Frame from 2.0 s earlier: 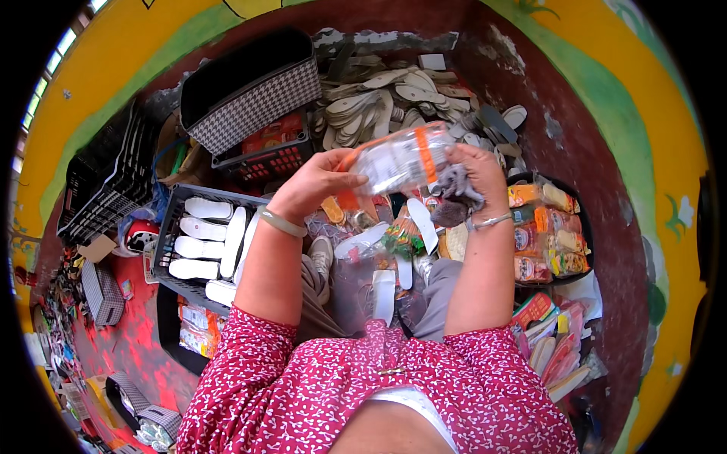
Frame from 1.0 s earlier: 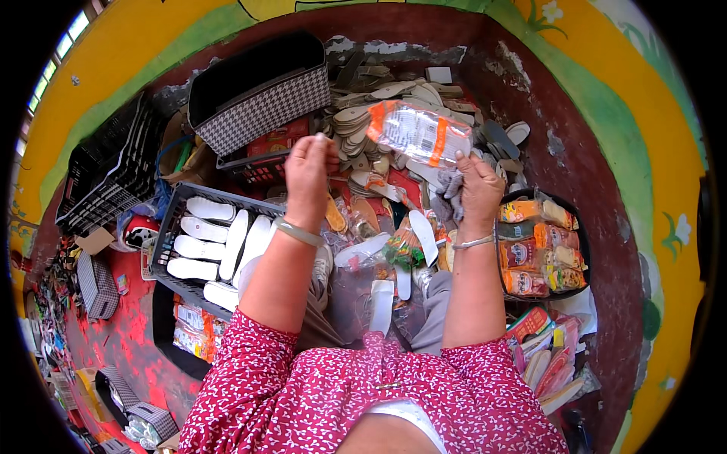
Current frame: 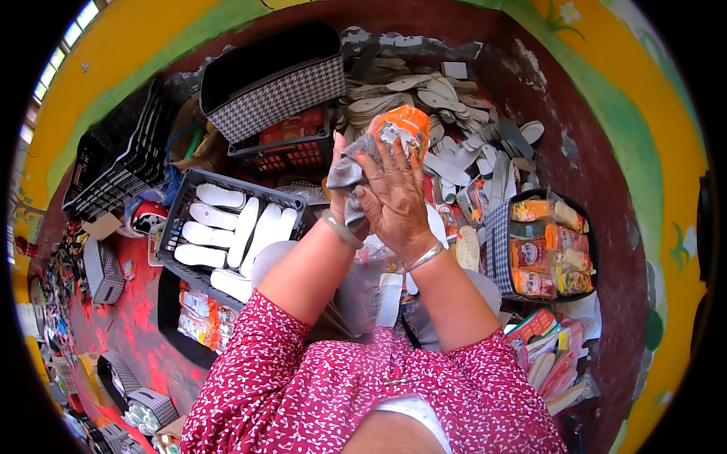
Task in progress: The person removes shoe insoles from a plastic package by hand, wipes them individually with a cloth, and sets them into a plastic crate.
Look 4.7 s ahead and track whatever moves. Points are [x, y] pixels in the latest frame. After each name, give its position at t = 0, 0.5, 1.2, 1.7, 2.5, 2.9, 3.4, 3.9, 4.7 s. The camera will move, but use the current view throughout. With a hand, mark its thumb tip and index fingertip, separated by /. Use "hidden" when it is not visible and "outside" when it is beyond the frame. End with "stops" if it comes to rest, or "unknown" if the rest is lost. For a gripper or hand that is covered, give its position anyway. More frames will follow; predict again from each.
clear and orange package of white insoles: [401, 136] [399, 203] [414, 218] [390, 205] [399, 236] [410, 188] [363, 152] [387, 132] [336, 129]
grey wiping cloth: [350, 176] [423, 141] [434, 146] [398, 170] [393, 174] [472, 152] [360, 190] [420, 167] [453, 165]
left hand: [338, 133]/[390, 120] [388, 164]/[417, 146] [413, 226]/[442, 175] [388, 191]/[412, 141] [409, 212]/[429, 174] [402, 164]/[415, 143] [347, 138]/[369, 134] [339, 122]/[358, 119] [331, 122]/[347, 102]
right hand: [360, 189]/[363, 156] [432, 141]/[443, 122] [448, 145]/[439, 154] [412, 163]/[411, 139] [410, 163]/[406, 142] [490, 133]/[476, 130] [370, 189]/[359, 164] [418, 162]/[422, 151] [489, 144]/[473, 131]

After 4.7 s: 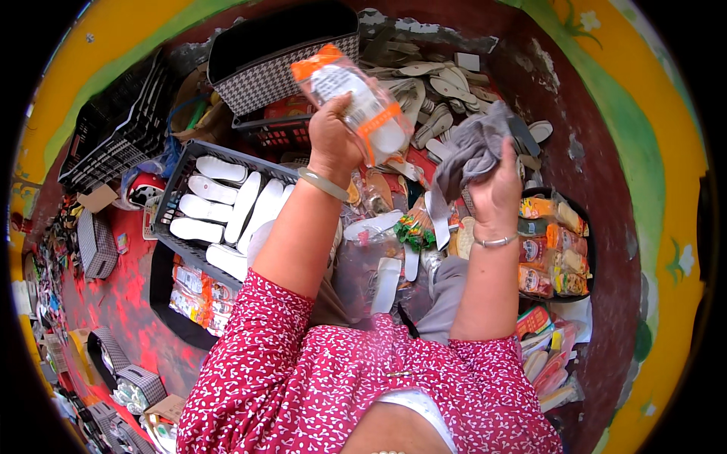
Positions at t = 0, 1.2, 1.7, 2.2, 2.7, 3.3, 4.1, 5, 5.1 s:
clear and orange package of white insoles: [352, 104] [434, 173] [386, 119] [424, 219] [431, 161] [431, 183] [423, 159] [390, 118] [401, 120]
grey wiping cloth: [469, 153] [473, 142] [376, 170] [426, 135] [488, 166] [456, 173] [502, 146] [364, 157] [374, 151]
left hand: [349, 97]/[366, 79] [422, 144]/[452, 149] [350, 99]/[407, 95] [423, 151]/[459, 160] [428, 150]/[445, 137] [440, 164]/[450, 146] [416, 137]/[436, 142] [375, 117]/[407, 115] [383, 128]/[414, 122]
right hand: [508, 137]/[491, 122] [483, 133]/[470, 137] [394, 180]/[384, 152] [445, 135]/[445, 122] [513, 143]/[497, 129] [472, 138]/[469, 130] [537, 140]/[518, 122] [388, 167]/[375, 142] [397, 156]/[388, 132]

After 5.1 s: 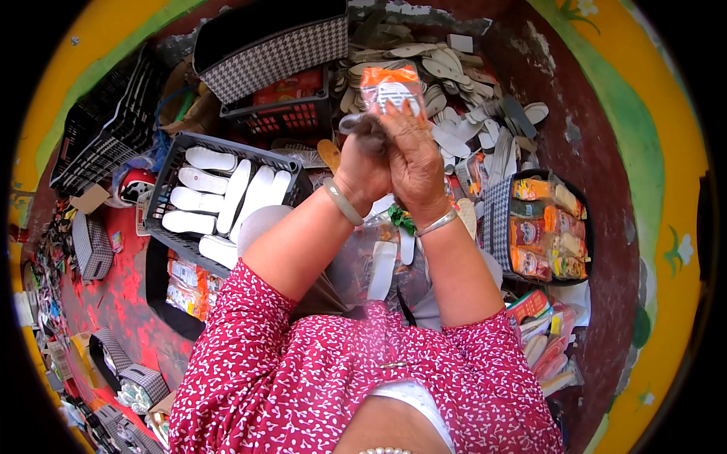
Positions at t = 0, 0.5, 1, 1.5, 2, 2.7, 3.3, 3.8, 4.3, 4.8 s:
clear and orange package of white insoles: [393, 100] [409, 139] [387, 129] [359, 102] [354, 98] [396, 115] [412, 113] [442, 169] [412, 184] [424, 179]
grey wiping cloth: [365, 132] [487, 142] [391, 108] [434, 153] [382, 131] [474, 125] [401, 104] [490, 134] [462, 157] [465, 149]
left hand: [374, 108]/[406, 102] [400, 118]/[431, 117] [389, 126]/[395, 97] [361, 96]/[367, 77] [354, 98]/[377, 92] [383, 94]/[413, 90] [376, 95]/[420, 90] [437, 170]/[455, 147] [419, 175]/[431, 158] [424, 184]/[438, 171]
right hand: [390, 136]/[379, 112] [520, 118]/[512, 107] [429, 132]/[409, 112] [451, 136]/[440, 122] [392, 165]/[381, 150] [505, 118]/[497, 91] [401, 151]/[410, 111] [504, 115]/[483, 109] [459, 149]/[453, 119] [463, 136]/[469, 123]

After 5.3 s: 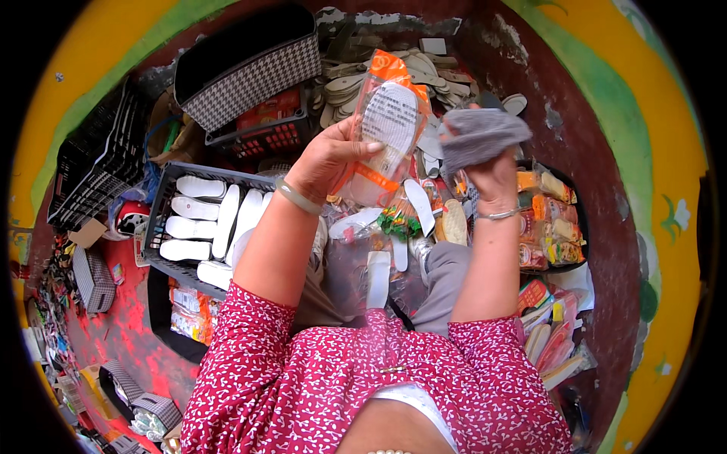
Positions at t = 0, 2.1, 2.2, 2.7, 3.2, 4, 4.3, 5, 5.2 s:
clear and orange package of white insoles: [384, 129] [179, 343] [179, 342] [184, 315] stops
grey wiping cloth: [480, 137] [439, 198] [438, 206] [461, 182] [490, 167] hidden hidden hidden [455, 155]
tied bundle of green and yellow insole packs: [400, 217] [400, 217] [400, 217] [400, 217] [400, 217] [390, 221] [395, 227] [410, 148] [413, 154]
left hand: [378, 145]/[393, 120] [224, 328]/[219, 321] [225, 327]/[222, 321] [196, 310]/[196, 307] [241, 127]/[246, 108] [332, 118]/[350, 118] [333, 119]/[354, 121] [361, 122]/[362, 115] [388, 144]/[397, 132]
right hand: [510, 124]/[476, 110] [447, 178]/[440, 175] [447, 182]/[441, 178] [481, 172]/[478, 156] [516, 138]/[501, 136] [396, 209]/[397, 206] [402, 210]/[404, 205] [436, 140]/[438, 137] [441, 142]/[446, 143]

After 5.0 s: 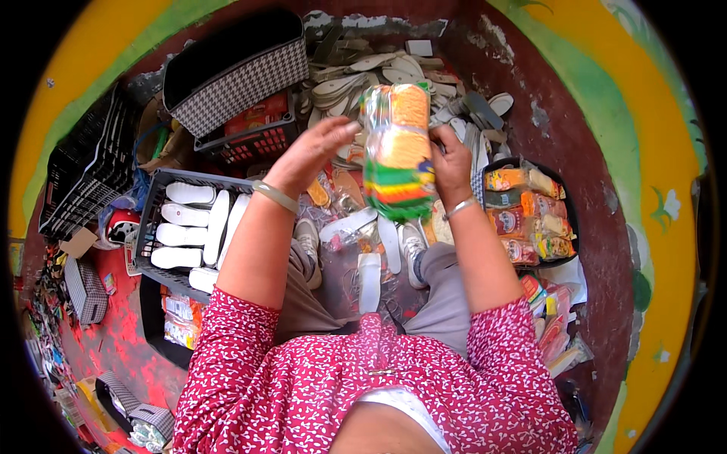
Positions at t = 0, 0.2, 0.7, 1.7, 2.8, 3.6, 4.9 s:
grey wiping cloth: hidden [442, 155] hidden hidden [456, 159] [429, 161] hidden
tied bundle of green and yellow insole packs: [398, 150] [401, 155] [385, 152] [376, 142] [391, 163] [402, 152] [356, 153]
left hand: [349, 125]/[350, 118] [377, 146]/[385, 134] [374, 145]/[387, 126] [359, 137]/[365, 119] [379, 160]/[387, 135] [392, 177]/[396, 147] [348, 119]/[344, 106]
right hand: [424, 141]/[426, 138] [429, 143]/[434, 143] [410, 138]/[415, 132] [412, 141]/[418, 124] [457, 121]/[451, 111] [424, 118]/[433, 120] [390, 169]/[380, 156]

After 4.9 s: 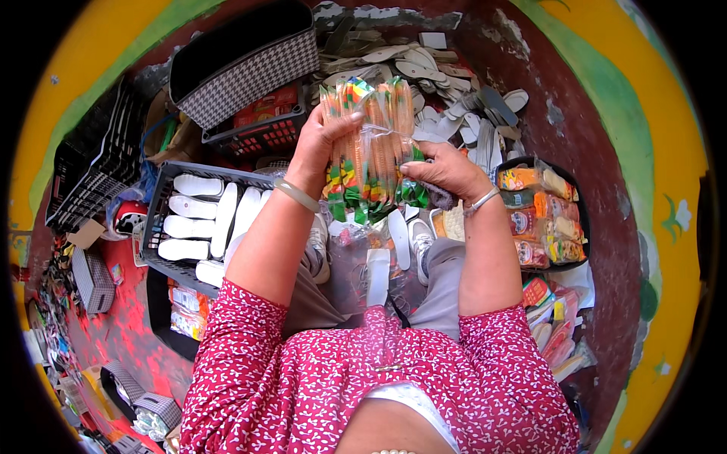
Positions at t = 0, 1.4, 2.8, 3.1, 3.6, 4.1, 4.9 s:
tied bundle of green and yellow insole packs: [368, 150] [394, 173] [405, 166] [411, 173] [390, 143] [387, 141] [393, 150]
left hand: [361, 115]/[357, 100] [379, 148]/[384, 128] [398, 174]/[387, 147] [408, 188]/[395, 160] [371, 135]/[358, 121] [372, 140]/[356, 122] [373, 142]/[398, 145]
right hand: [404, 167]/[394, 153] [410, 181]/[414, 162] [434, 124]/[432, 121] [430, 126]/[428, 123] [422, 137]/[422, 129] [418, 144]/[420, 130] [418, 142]/[423, 138]

